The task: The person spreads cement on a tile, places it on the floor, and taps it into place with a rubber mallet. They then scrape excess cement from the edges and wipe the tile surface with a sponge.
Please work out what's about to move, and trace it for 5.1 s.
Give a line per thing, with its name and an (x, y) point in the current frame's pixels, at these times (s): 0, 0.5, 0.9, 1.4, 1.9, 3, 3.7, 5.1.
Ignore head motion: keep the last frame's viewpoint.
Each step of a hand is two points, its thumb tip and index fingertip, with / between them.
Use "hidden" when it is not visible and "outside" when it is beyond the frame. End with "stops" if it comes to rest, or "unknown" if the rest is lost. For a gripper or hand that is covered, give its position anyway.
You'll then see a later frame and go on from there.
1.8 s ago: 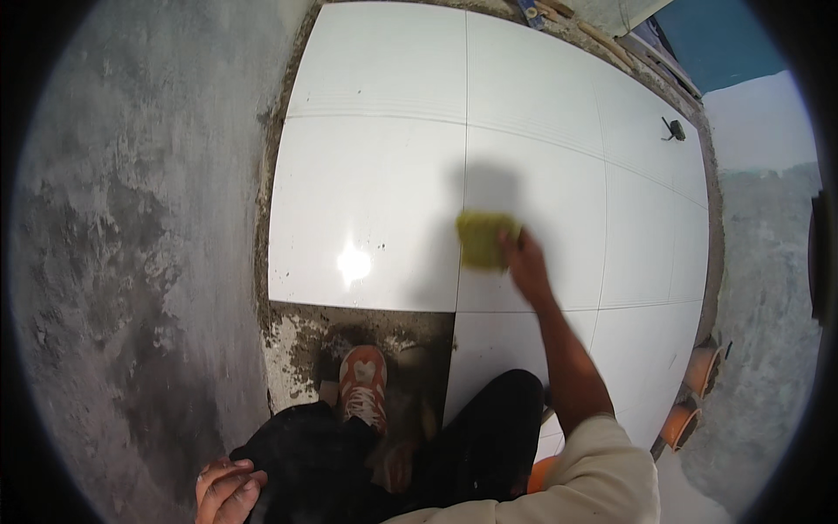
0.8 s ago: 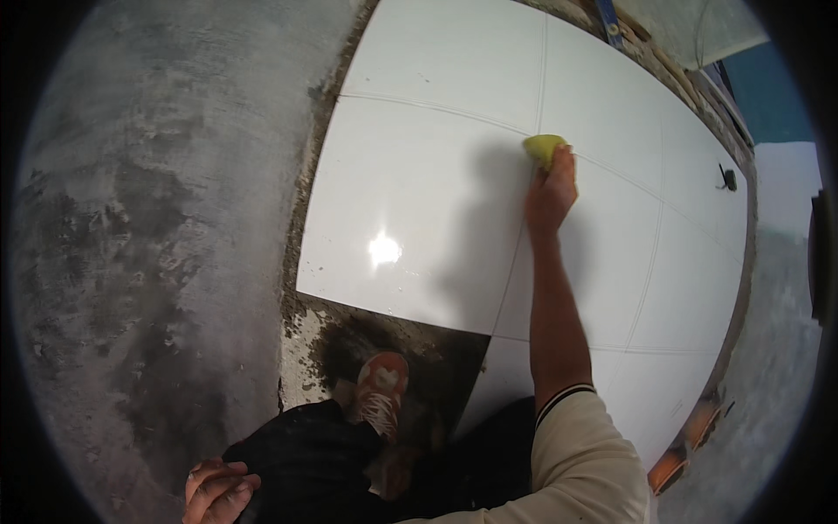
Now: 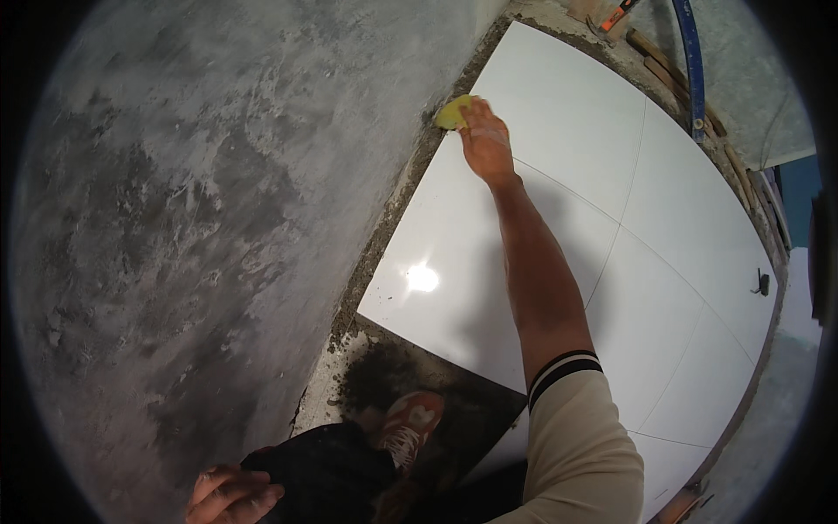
yellow-green sponge: (457, 113) (367, 289) (443, 261) (444, 169) (528, 179) (368, 345) (530, 334) (626, 287)
left hand: outside/(269, 493) outside outside outside outside outside outside outside
right hand: (461, 128)/(465, 107) (383, 309)/(368, 286) (455, 266)/(456, 252) (446, 167)/(445, 155) (528, 173)/(535, 159) (397, 349)/(386, 336) (526, 352)/(532, 335) (637, 300)/(638, 287)

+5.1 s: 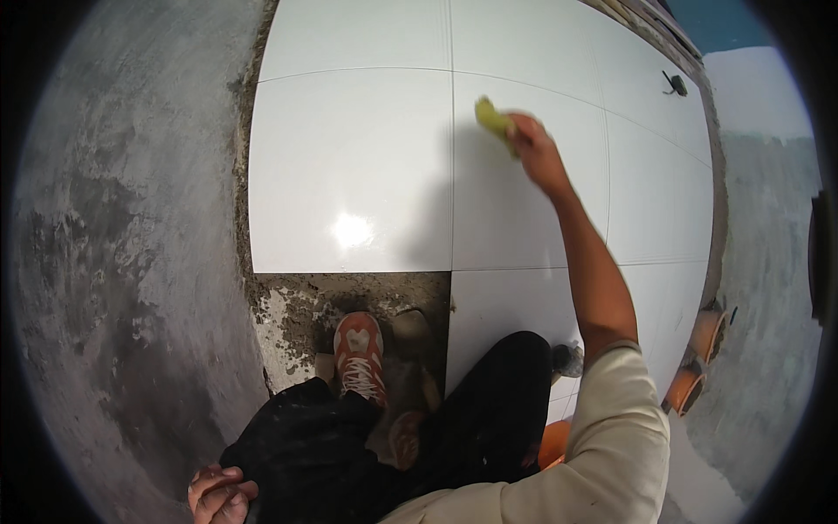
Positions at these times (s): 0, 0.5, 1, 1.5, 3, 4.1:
yellow-green sponge: (496, 124) (437, 224) (620, 452) (561, 436) (569, 451) hidden
left hand: outside/(240, 486) outside/(224, 483) (205, 471)/(203, 427) (202, 452)/(210, 413) (156, 400)/(167, 340) (211, 471)/(215, 429)
right hand: (514, 131)/(511, 120) (447, 230)/(432, 223) (634, 452)/(636, 433) (556, 435)/(560, 426) (569, 453)/(578, 452) (578, 447)/(575, 444)

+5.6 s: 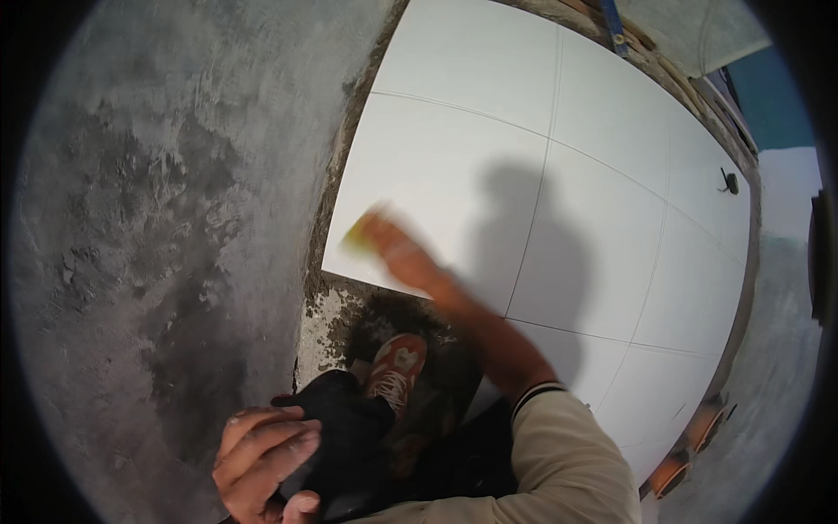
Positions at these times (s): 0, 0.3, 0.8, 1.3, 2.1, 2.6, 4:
yellow-green sponge: (364, 232) (519, 156) (395, 320) (483, 226) (376, 91) (325, 264) (374, 93)
left hand: (323, 507)/(306, 436) (298, 513)/(291, 459) outside/(301, 462) outside/(304, 467) (270, 495)/(255, 438) outside/(269, 465) (251, 471)/(243, 425)
right hand: (389, 240)/(378, 213) (522, 183)/(528, 164) (419, 325)/(419, 296) (462, 244)/(475, 219) (363, 110)/(373, 85) (338, 280)/(321, 259) (383, 86)/(379, 81)

